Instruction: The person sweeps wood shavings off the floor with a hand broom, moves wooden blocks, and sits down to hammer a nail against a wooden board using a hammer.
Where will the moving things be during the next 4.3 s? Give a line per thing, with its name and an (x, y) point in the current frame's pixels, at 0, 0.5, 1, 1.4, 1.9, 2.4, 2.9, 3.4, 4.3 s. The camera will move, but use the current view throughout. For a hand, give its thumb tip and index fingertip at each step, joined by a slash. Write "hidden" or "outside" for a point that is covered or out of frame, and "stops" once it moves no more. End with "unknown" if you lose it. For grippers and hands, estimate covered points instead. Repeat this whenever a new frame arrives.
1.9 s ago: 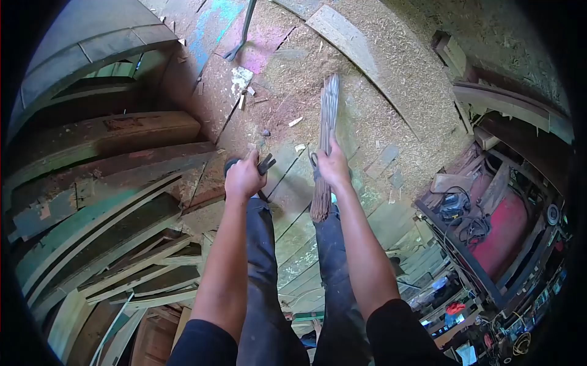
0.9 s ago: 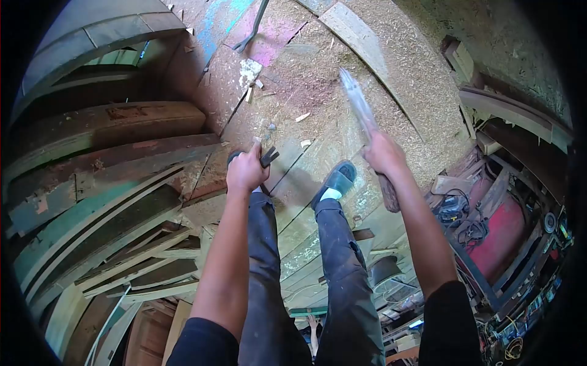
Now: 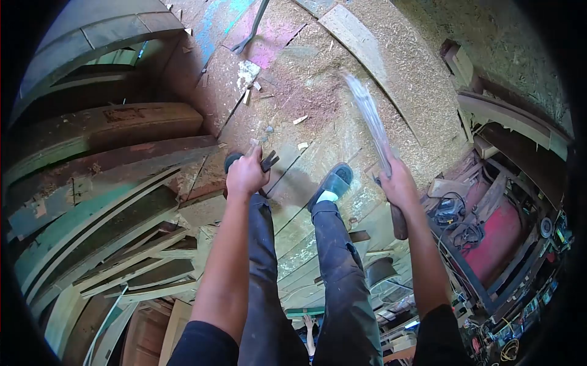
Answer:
stick hand broom: (385, 154) (371, 142) (381, 146) (368, 138) (350, 148) (369, 150) (369, 147) (358, 154) (369, 135)
right hand: (384, 173)/(386, 142) (366, 154)/(372, 127) (380, 164)/(382, 132) (366, 155)/(371, 126) (342, 158)/(353, 131) (366, 164)/(369, 134) (368, 160)/(372, 131) (353, 163)/(364, 138) (365, 152)/(370, 121)

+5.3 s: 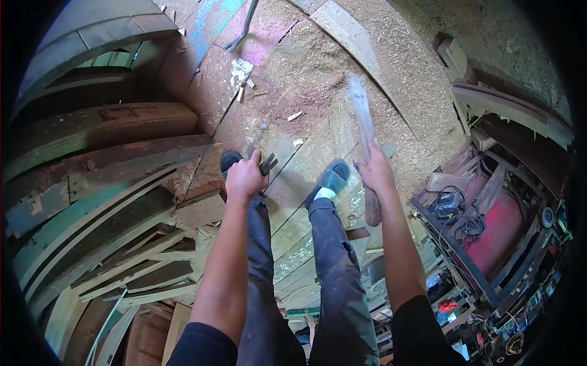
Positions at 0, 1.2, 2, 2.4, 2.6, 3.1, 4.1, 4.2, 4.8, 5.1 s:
stick hand broom: (369, 146) (346, 139) (348, 139) (360, 132) (360, 136) (374, 143) (338, 153) (341, 151) (362, 138) (345, 156)
left hand: (262, 170)/(257, 158) (260, 166)/(256, 148) (266, 168)/(262, 150) (266, 175)/(261, 160) (266, 182)/(261, 166) (265, 172)/(262, 158) (270, 172)/(265, 157) (269, 170)/(263, 155) (268, 175)/(262, 161) (260, 186)/(252, 176)
right hand: (362, 160)/(369, 134) (344, 145)/(357, 121) (342, 154)/(351, 128) (354, 150)/(358, 120) (361, 150)/(358, 121) (375, 166)/(372, 134) (328, 166)/(346, 139) (331, 167)/(348, 138) (357, 155)/(365, 127) (346, 184)/(349, 150)

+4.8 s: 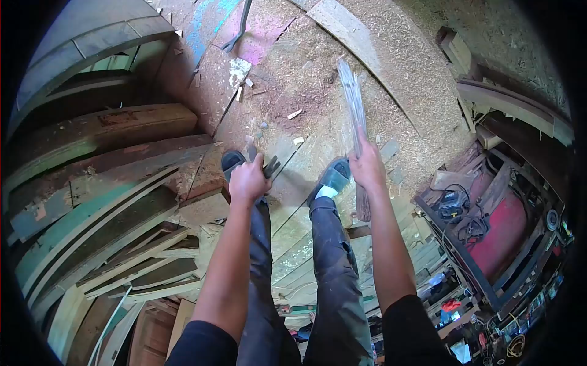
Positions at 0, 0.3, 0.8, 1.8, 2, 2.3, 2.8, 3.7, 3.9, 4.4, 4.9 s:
stick hand broom: (360, 137) (344, 156) (364, 134) (346, 144) (351, 149) (350, 137) (353, 137) (349, 141) (353, 141) (331, 141) (333, 139)
claw hammer: (260, 164) (251, 170) (252, 183) (254, 162) (255, 161) (256, 161) (247, 161) (244, 159) (246, 160) (249, 161) (254, 162)
left hand: (266, 175)/(260, 162) (258, 186)/(251, 176) (258, 202)/(252, 191) (257, 169)/(252, 159) (260, 167)/(255, 159) (262, 169)/(256, 161) (247, 171)/(243, 157) (244, 171)/(240, 157) (248, 171)/(243, 160) (253, 169)/(248, 158) (258, 169)/(254, 159)
right hand: (355, 155)/(363, 125) (344, 184)/(347, 150) (360, 153)/(364, 121) (338, 150)/(352, 125) (345, 161)/(357, 133) (342, 149)/(351, 121) (349, 158)/(357, 127) (348, 159)/(355, 141) (350, 149)/(360, 134) (328, 154)/(337, 137) (336, 155)/(341, 134)

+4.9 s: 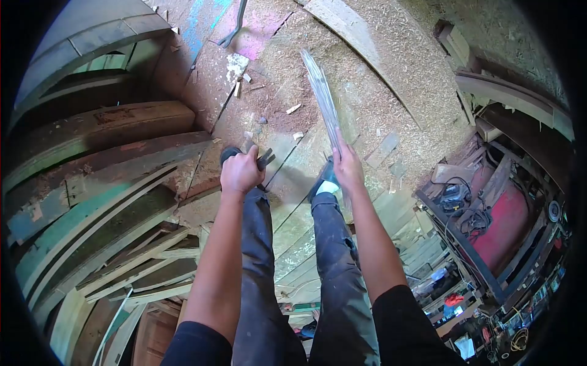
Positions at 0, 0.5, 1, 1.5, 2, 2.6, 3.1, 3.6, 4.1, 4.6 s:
stick hand broom: (334, 132) (341, 134) (339, 134) (351, 134) (336, 143) (358, 127) (382, 171) (363, 157) (384, 206) (343, 161)
claw hammer: (254, 156) (254, 157) (249, 161) (252, 155) (261, 152) (260, 150) (259, 149) (253, 146) (266, 150) (272, 151)
left hand: (258, 164)/(253, 154) (258, 166)/(253, 155) (251, 171)/(246, 162) (254, 158)/(251, 151) (268, 158)/(261, 147) (266, 155)/(260, 146) (263, 156)/(258, 146) (255, 152)/(250, 145) (272, 157)/(266, 146) (275, 160)/(270, 148)
right hand: (337, 148)/(342, 126) (341, 153)/(347, 131) (337, 148)/(346, 127) (351, 153)/(355, 132) (336, 156)/(342, 137) (359, 145)/(362, 122) (373, 189)/(386, 178) (361, 158)/(364, 154) (383, 208)/(382, 206) (343, 176)/(354, 163)

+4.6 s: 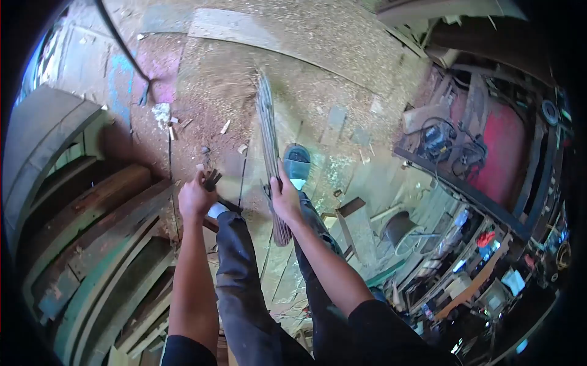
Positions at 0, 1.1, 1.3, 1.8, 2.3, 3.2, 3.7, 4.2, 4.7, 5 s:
stick hand broom: (272, 160) (354, 171) (302, 150) (323, 172) (362, 139) (357, 109) (361, 118) (286, 100) (349, 134) (308, 109)
claw hammer: (206, 179) (203, 173) (193, 172) (208, 183) (211, 184) (212, 181) (219, 180) (217, 179) (209, 178) (207, 181)
left hand: (211, 187)/(204, 177) (209, 177)/(205, 169) (199, 177)/(195, 171) (212, 190)/(204, 184) (219, 192)/(213, 180) (217, 185)/(210, 177) (225, 188)/(221, 178) (224, 186)/(218, 174) (213, 186)/(207, 173) (209, 186)/(203, 177)
right hand: (277, 175)/(285, 157) (352, 173)/(357, 171) (295, 156)/(307, 144) (319, 182)/(328, 172) (358, 141)/(365, 136) (353, 116)/(351, 114) (353, 128)/(363, 117) (283, 106)/(291, 91) (344, 141)/(350, 134) (302, 118)/(316, 109)

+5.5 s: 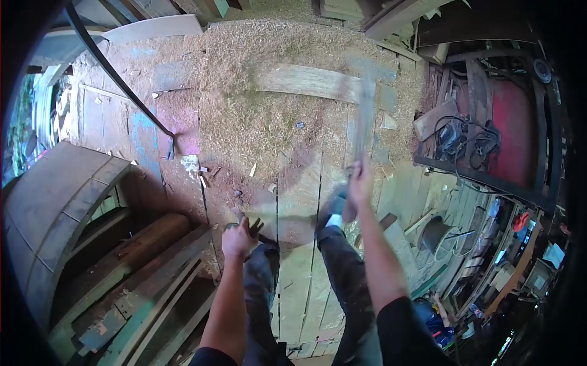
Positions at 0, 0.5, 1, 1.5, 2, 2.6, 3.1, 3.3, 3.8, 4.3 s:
stick hand broom: (360, 149) (289, 111) (372, 138) (286, 131) (316, 134) (332, 154) (232, 118) (230, 119) (345, 154) (333, 177)
claw hammer: (246, 224) (242, 224) (250, 222) (251, 239) (256, 253) (208, 267) (220, 267) (221, 264) (224, 229) (221, 283)
left hand: (255, 231)/(247, 224) (249, 234)/(243, 224) (257, 230)/(249, 220) (262, 244)/(246, 234) (266, 261)/(255, 250) (218, 271)/(209, 260) (228, 274)/(222, 267) (226, 271)/(219, 261) (244, 262)/(238, 243) (218, 289)/(218, 289)
right hand: (356, 164)/(363, 148) (286, 115)/(289, 105) (368, 140)/(373, 131) (290, 142)/(294, 123) (311, 147)/(319, 130) (315, 157)/(337, 147) (224, 134)/(237, 118) (230, 150)/(245, 120) (340, 168)/(358, 152) (334, 201)/(346, 177)

